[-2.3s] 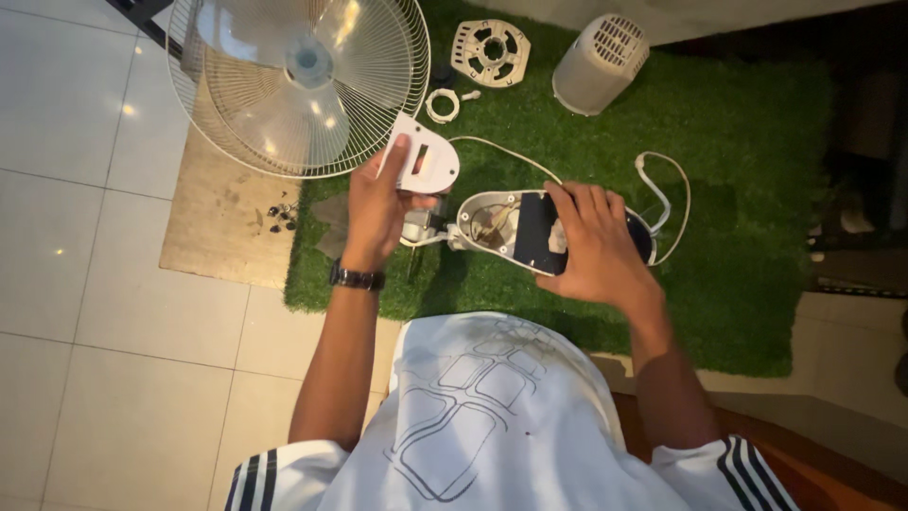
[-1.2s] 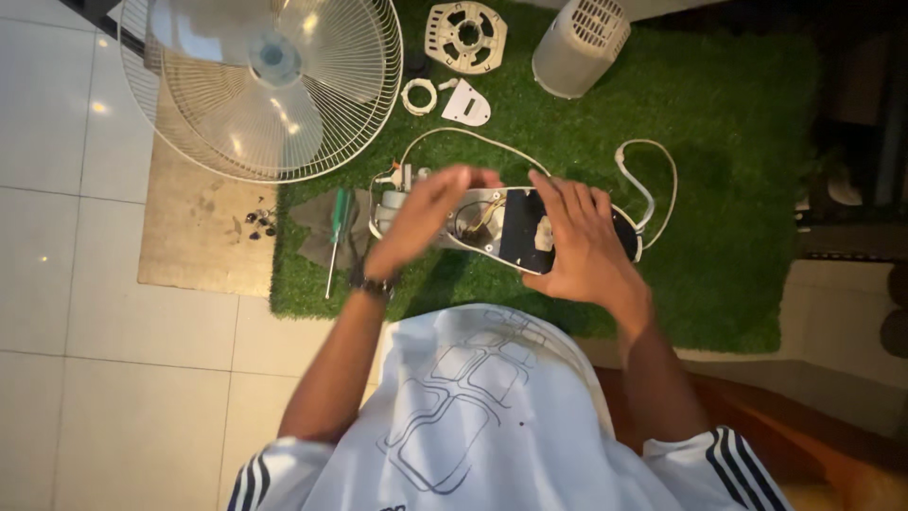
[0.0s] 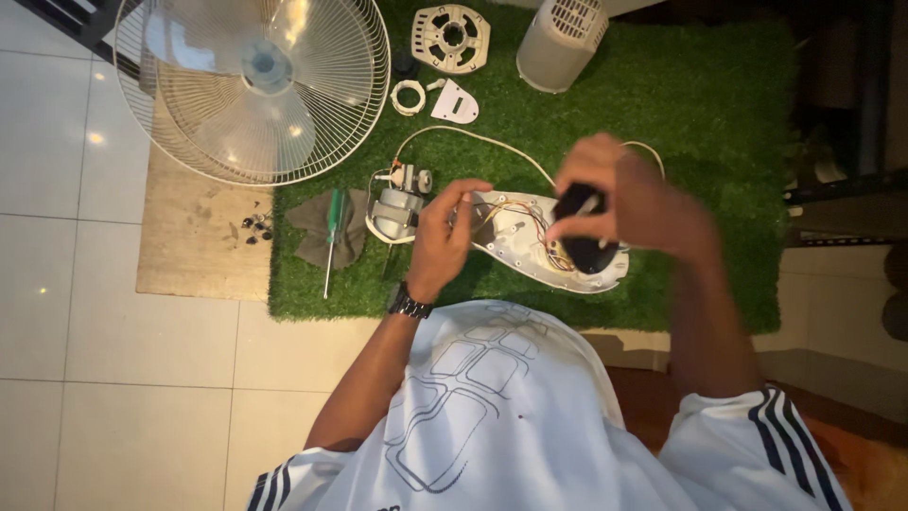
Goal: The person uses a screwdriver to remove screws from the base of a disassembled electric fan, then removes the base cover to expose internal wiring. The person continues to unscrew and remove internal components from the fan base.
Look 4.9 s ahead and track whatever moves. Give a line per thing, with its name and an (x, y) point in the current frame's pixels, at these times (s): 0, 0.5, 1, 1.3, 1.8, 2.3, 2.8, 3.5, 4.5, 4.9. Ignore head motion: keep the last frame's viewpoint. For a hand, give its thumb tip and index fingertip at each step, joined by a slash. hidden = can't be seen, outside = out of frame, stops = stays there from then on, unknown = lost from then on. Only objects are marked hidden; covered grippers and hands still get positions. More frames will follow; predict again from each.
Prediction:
black base cover sheet: (586, 227) (625, 90) (565, 114) (534, 119) stops
white fan base with wiring: (532, 241) (540, 236) (541, 231) (538, 231) (518, 231) (520, 194) (515, 218) (521, 236) (523, 209) (519, 205)
green-handled screwdriver: (332, 238) (332, 238) (332, 238) (332, 238) (332, 238) (332, 238) (332, 238) (332, 238) (340, 241) (250, 212)
left hand: (467, 195)/(485, 187) (456, 196)/(474, 185) (447, 194)/(465, 186) (440, 193)/(458, 185) (409, 193)/(405, 165) (405, 164)/(411, 142) (406, 219)/(428, 180) (359, 223)/(384, 215) (342, 256)/(328, 256) (271, 245)/(292, 252)
right hand: (553, 240)/(564, 198) (690, 51)/(699, 54) (618, 107)/(625, 107) (631, 129)/(630, 119) (640, 207)/(607, 210) (594, 257)/(619, 175) (596, 266)/(614, 186) (597, 264)/(610, 191) (599, 245)/(613, 167) (600, 244)/(610, 167)

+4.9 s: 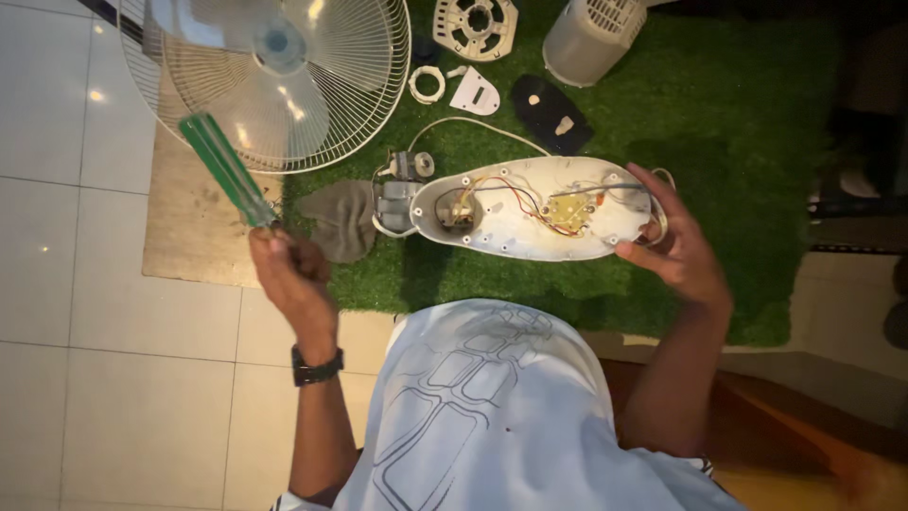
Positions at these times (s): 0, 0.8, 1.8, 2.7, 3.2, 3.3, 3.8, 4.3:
green-handled screwdriver: (253, 203) (593, 191) (636, 175) (618, 174) (627, 167) (631, 164) (604, 173) (595, 182)
left hand: (274, 241)/(295, 247) (572, 267)/(544, 202) (572, 267)/(553, 198) (570, 270)/(554, 195) (571, 268)/(555, 193) (573, 268)/(554, 193) (571, 271)/(561, 183) (569, 267)/(562, 168)
right hand: (615, 253)/(632, 172) (630, 234)/(659, 157) (642, 157)/(673, 141) (575, 158)/(651, 98) (622, 121)/(679, 101) (628, 119)/(689, 100) (579, 159)/(629, 111) (589, 181)/(617, 125)

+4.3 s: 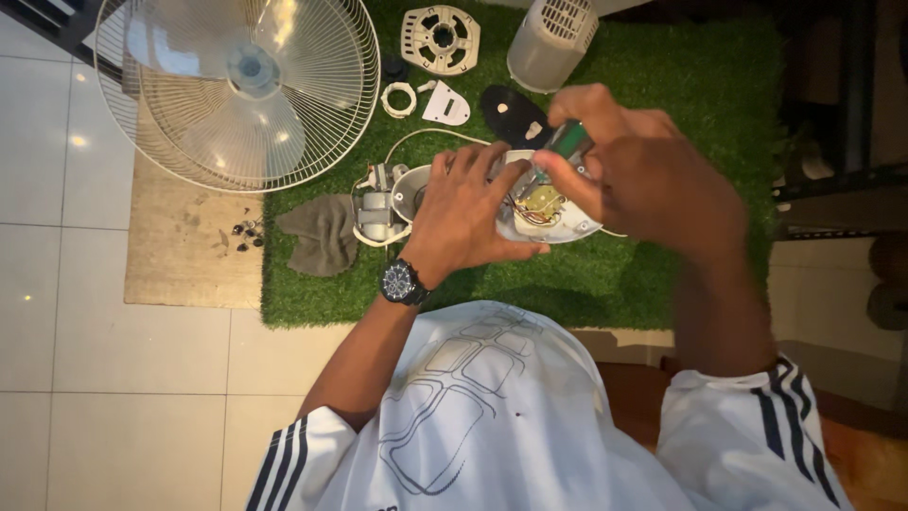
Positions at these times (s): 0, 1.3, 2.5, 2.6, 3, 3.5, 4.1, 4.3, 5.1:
white fan base with wiring: (504, 197) (503, 197) (505, 198) (506, 197) (505, 199) (507, 203) (505, 199) (503, 199) (464, 197)
green-handled screwdriver: (545, 165) (549, 157) (562, 161) (562, 151) (551, 148) (540, 119) (691, 201) (679, 201) (669, 199)
left hand: (538, 254)/(524, 161) (536, 257)/(519, 184) (538, 256)/(513, 192) (537, 256)/(514, 190) (535, 259)/(514, 192) (538, 241)/(515, 191) (514, 211)/(514, 190) (514, 193)/(511, 168) (263, 251)/(256, 250)
right hand: (539, 163)/(557, 109) (554, 168)/(560, 109) (582, 140)/(602, 102) (557, 159)/(550, 102) (545, 155)/(537, 105) (530, 113)/(531, 53) (564, 279)/(524, 149) (554, 264)/(522, 136) (537, 258)/(500, 137)

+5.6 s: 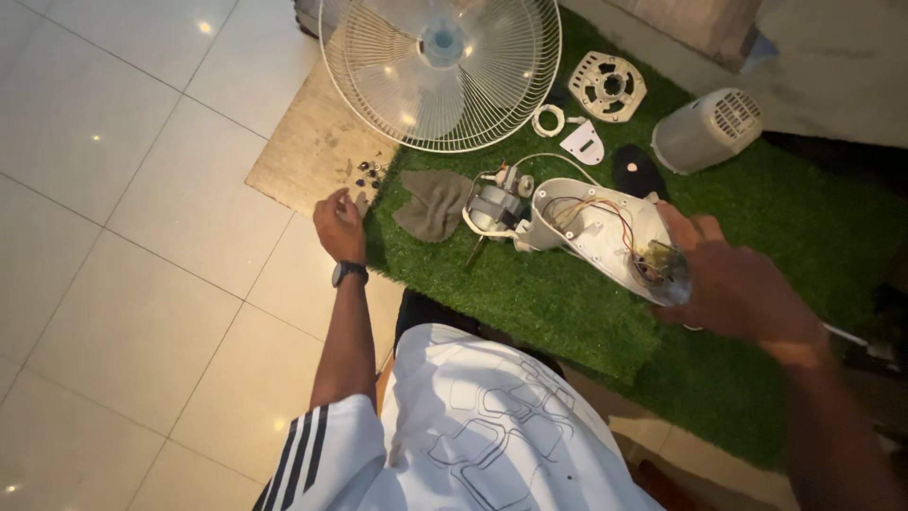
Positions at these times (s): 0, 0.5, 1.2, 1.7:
white fan base with wiring: (610, 237) (622, 245) (656, 250) (655, 247)
green-handled screwdriver: (829, 329) (810, 328) outside (843, 253)
left hand: (349, 196)/(346, 187) (653, 330)/(697, 227) (672, 318)/(701, 262) (671, 315)/(706, 263)
right hand: (657, 316)/(666, 205) (659, 323)/(691, 201) outside (877, 202)/(889, 208)

